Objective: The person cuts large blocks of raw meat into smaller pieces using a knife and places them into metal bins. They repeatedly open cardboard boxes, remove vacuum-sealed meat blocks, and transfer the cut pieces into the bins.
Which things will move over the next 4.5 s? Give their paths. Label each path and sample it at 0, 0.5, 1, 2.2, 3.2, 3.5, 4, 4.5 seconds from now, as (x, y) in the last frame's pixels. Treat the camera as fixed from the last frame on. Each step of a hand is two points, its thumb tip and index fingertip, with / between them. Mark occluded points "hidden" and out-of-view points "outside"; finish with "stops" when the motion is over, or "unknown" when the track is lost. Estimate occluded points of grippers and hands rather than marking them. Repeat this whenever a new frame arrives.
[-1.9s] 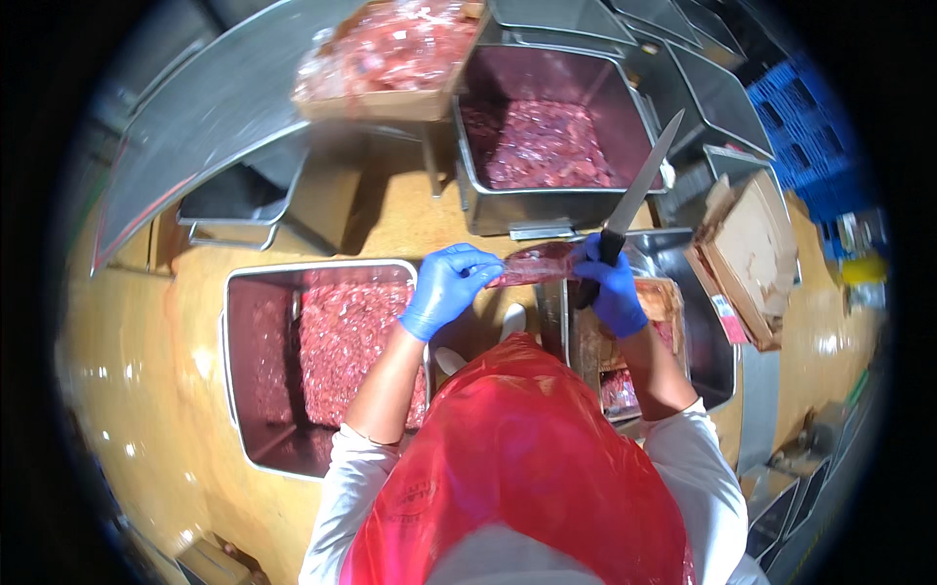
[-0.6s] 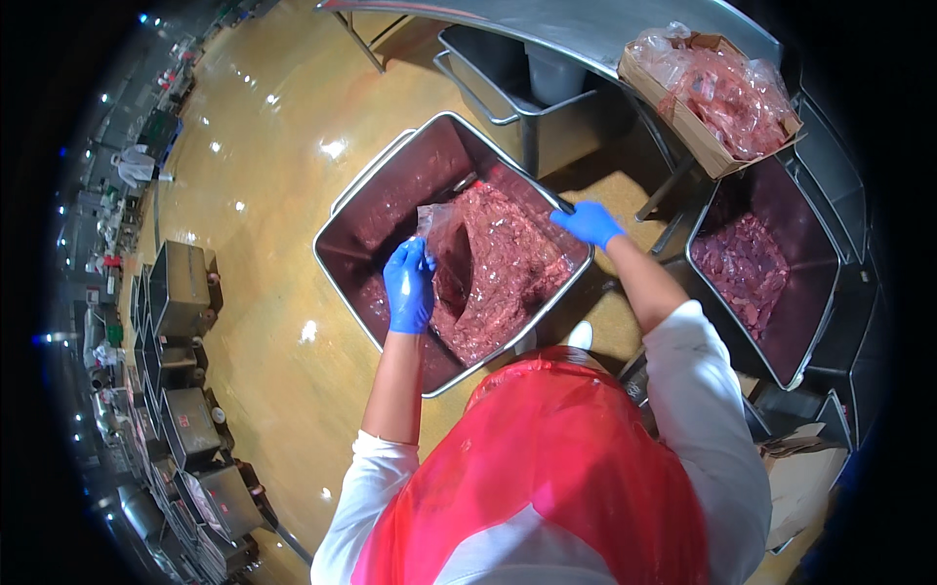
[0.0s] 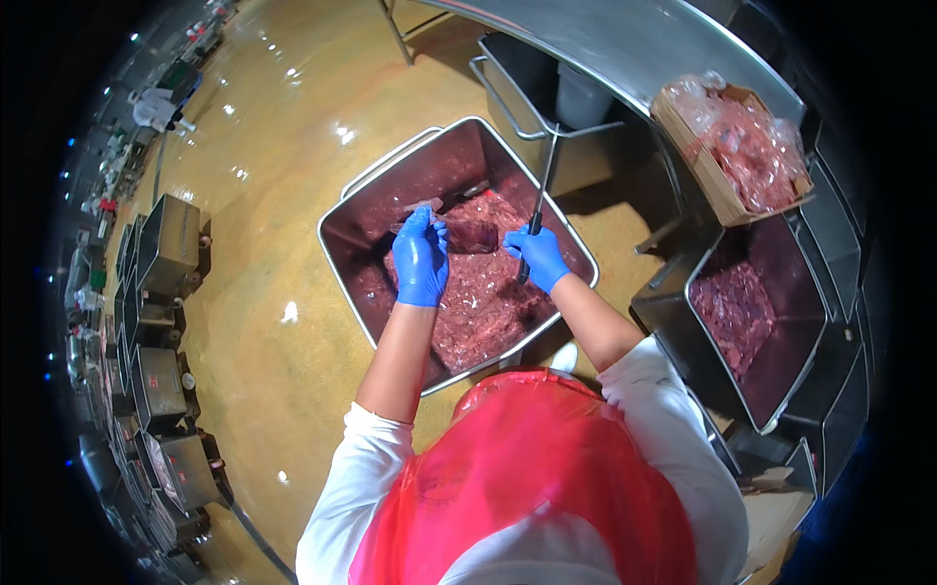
black-handled knife: (540, 200) (482, 232) (510, 209) (658, 469) (600, 537) (591, 537) (624, 567) (594, 573)
clear plastic meat pack: (466, 234) (430, 253) (421, 229) (622, 46) hidden hidden hidden hidden
clear plastic meat pack: (596, 504) (596, 504) (596, 504) (596, 504) (572, 494) (569, 491) (628, 519) (601, 532)
left hand: (419, 211)/(426, 210) (383, 222)/(388, 224) (365, 208)/(371, 211) (625, 82)/(627, 80) (744, 109)/(741, 89) (672, 154)/(671, 139) (650, 377)/(654, 376) (616, 494)/(634, 502)
right hand: (514, 236)/(524, 237) (464, 263)/(467, 266) (474, 245)/(487, 242) (629, 470)/(621, 474) (592, 512)/(581, 521) (582, 514)/(574, 517) (610, 539)/(607, 546) (585, 546)/(582, 554)

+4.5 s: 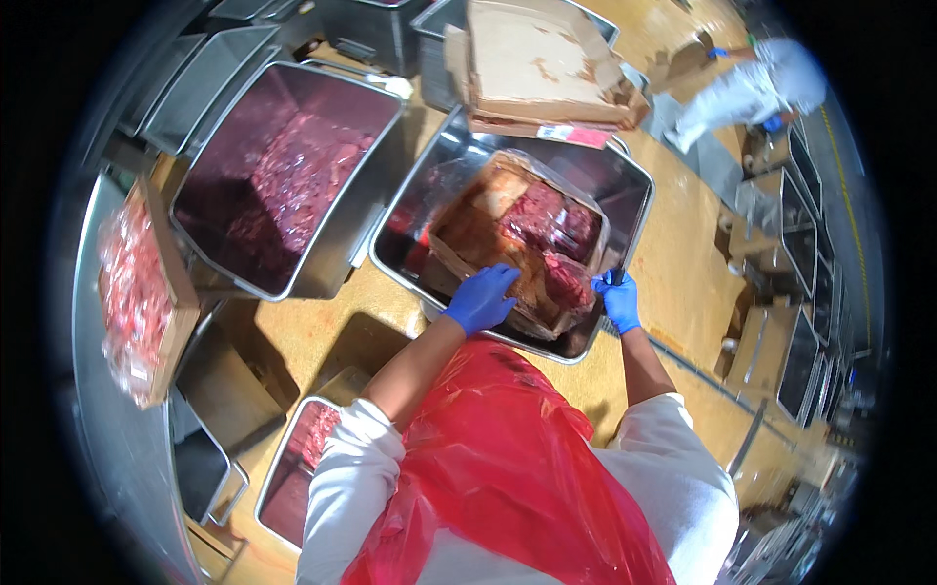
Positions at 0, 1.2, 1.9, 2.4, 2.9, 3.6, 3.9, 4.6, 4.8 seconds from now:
black-handled knife: (627, 256) (637, 258) (437, 198) (288, 440) (298, 480) (283, 513) (273, 558) (259, 396) (349, 283)
clear plastic meat pack: (570, 279) (573, 284) (338, 225) (252, 502) (384, 557) (352, 553) (351, 566) (334, 557) (334, 546)
left hand: (512, 301)/(517, 271) (557, 265)/(560, 264) (345, 280)/(341, 279) (279, 491)/(272, 491) (366, 559)/(368, 553) (374, 573)/(373, 568) (373, 559)/(373, 561) (326, 565)/(324, 564) (329, 562)/(328, 560)
right hand: (594, 281)/(604, 281) (601, 300)/(615, 297) (466, 229)/(482, 229) (307, 429)/(311, 400) (314, 469)/(316, 448) (321, 524)/(312, 514) (319, 562)/(305, 553) (317, 414)/(321, 400) (392, 318)/(399, 311)

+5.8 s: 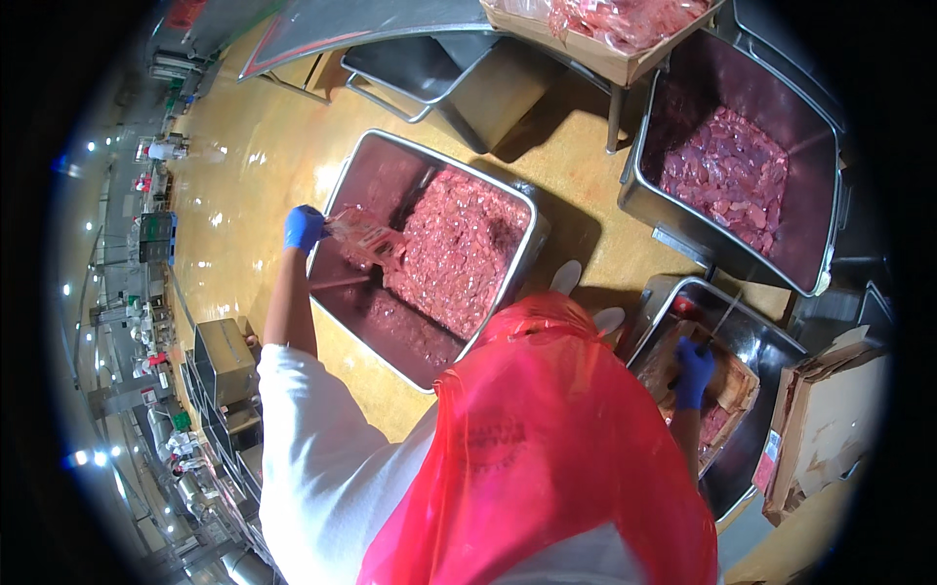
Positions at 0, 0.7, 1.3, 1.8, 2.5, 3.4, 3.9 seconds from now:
black-handled knife: (717, 326) (365, 113) (345, 171) (388, 177) (611, 179) (657, 442) (685, 390)
clear plastic meat pack: (365, 238) (334, 176) (316, 210) (403, 244) (424, 48) hidden hidden
left hand: (321, 215)/(322, 218) (308, 211)/(313, 216) (291, 225)/(299, 223) (408, 258)/(401, 257) (419, 62)/(415, 50) (604, 158)/(611, 148) (575, 242)/(582, 230)
right hand: (682, 339)/(684, 347) (377, 165)/(386, 161) (365, 219)/(373, 208) (392, 213)/(396, 207) (582, 193)/(593, 191) (646, 424)/(641, 426) (668, 415)/(672, 417)

